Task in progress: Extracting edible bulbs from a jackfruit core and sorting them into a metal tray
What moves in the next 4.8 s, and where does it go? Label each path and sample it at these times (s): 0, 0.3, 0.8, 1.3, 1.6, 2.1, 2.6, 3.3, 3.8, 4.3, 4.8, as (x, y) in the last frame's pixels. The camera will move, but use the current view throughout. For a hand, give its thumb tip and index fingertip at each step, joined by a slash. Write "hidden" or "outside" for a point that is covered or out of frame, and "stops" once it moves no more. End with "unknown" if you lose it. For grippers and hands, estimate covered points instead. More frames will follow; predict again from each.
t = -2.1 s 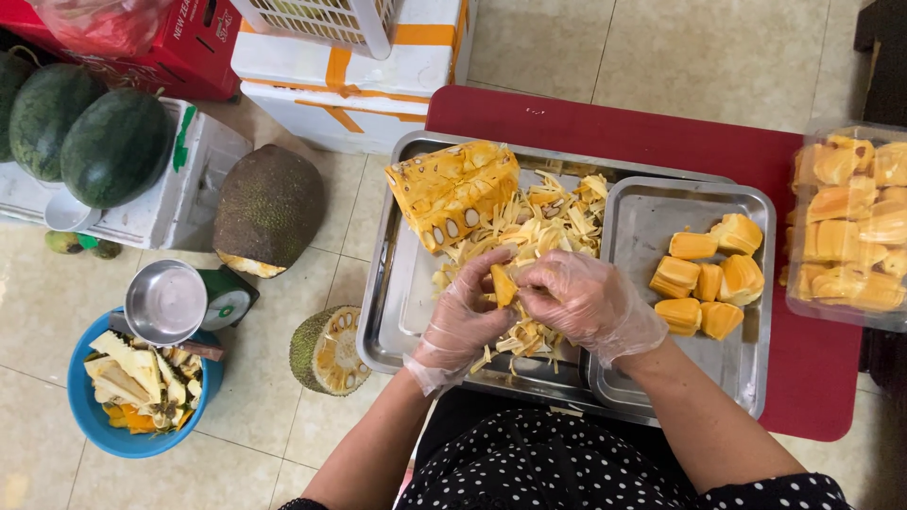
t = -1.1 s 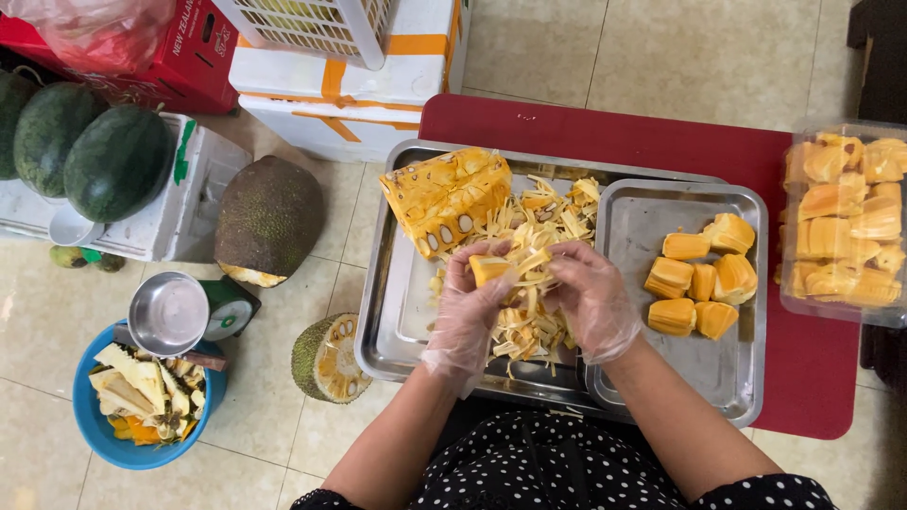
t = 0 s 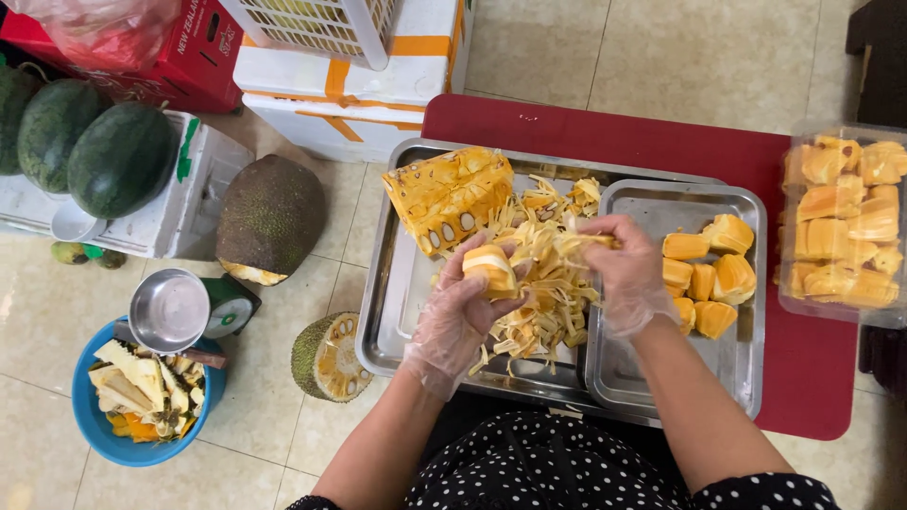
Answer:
yellow jackfruit bulb: (490, 271) (498, 271) (505, 275) (498, 290) (498, 289) (478, 278) (441, 252) (492, 306) (507, 314) (514, 309) (585, 325)
left hand: (486, 280)/(483, 232) (498, 282)/(492, 234) (513, 286)/(506, 245) (495, 292)/(505, 249) (499, 286)/(503, 249) (465, 266)/(482, 237) (423, 245)/(461, 229) (474, 298)/(485, 274) (505, 303)/(506, 274) (507, 315)/(494, 274) (593, 371)/(560, 277)
right hand: (583, 252)/(579, 235) (522, 275)/(526, 266) (516, 276)/(535, 280) (549, 237)/(555, 240) (522, 280)/(523, 275) (558, 270)/(544, 238) (525, 287)/(532, 280) (564, 331)/(559, 297) (531, 366)/(524, 365) (551, 333)/(556, 326) (604, 349)/(590, 333)

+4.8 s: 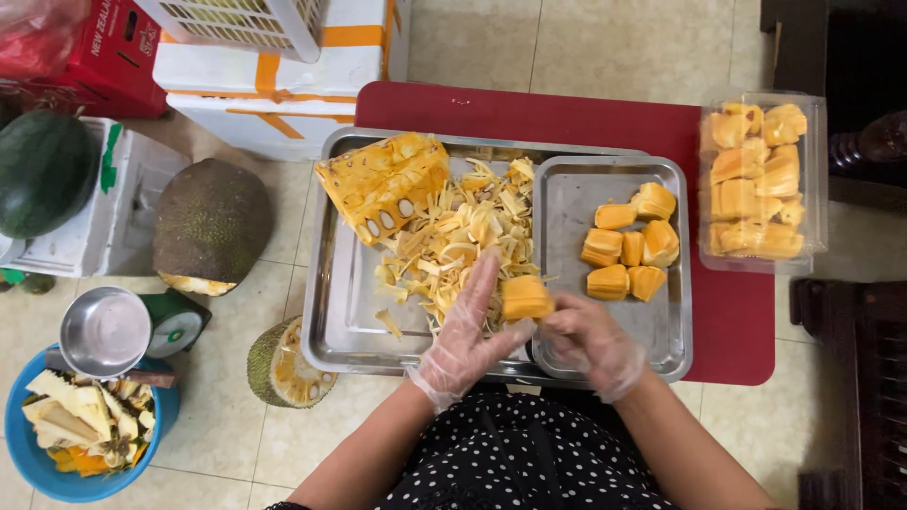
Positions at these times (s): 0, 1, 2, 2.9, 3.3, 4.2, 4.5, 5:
yellow jackfruit bulb: (526, 297) (634, 251) stops
yellow jackfruit bulb: hidden hidden (487, 286) (474, 291) (470, 287) (467, 284) (464, 290) (454, 273)
left hand: (529, 338)/(494, 251) (446, 298)/(450, 285) (482, 289)/(475, 281) (464, 279)/(458, 266) (462, 273)/(458, 262) (495, 292)/(474, 261) (487, 311)/(477, 258) (463, 292)/(462, 227)
right hand: (546, 319)/(534, 306) (580, 295)/(569, 279) (509, 287)/(507, 282) (500, 291)/(494, 279) (497, 291)/(495, 285) (503, 312)/(497, 307) (499, 305)/(502, 310) (500, 237)/(501, 249)

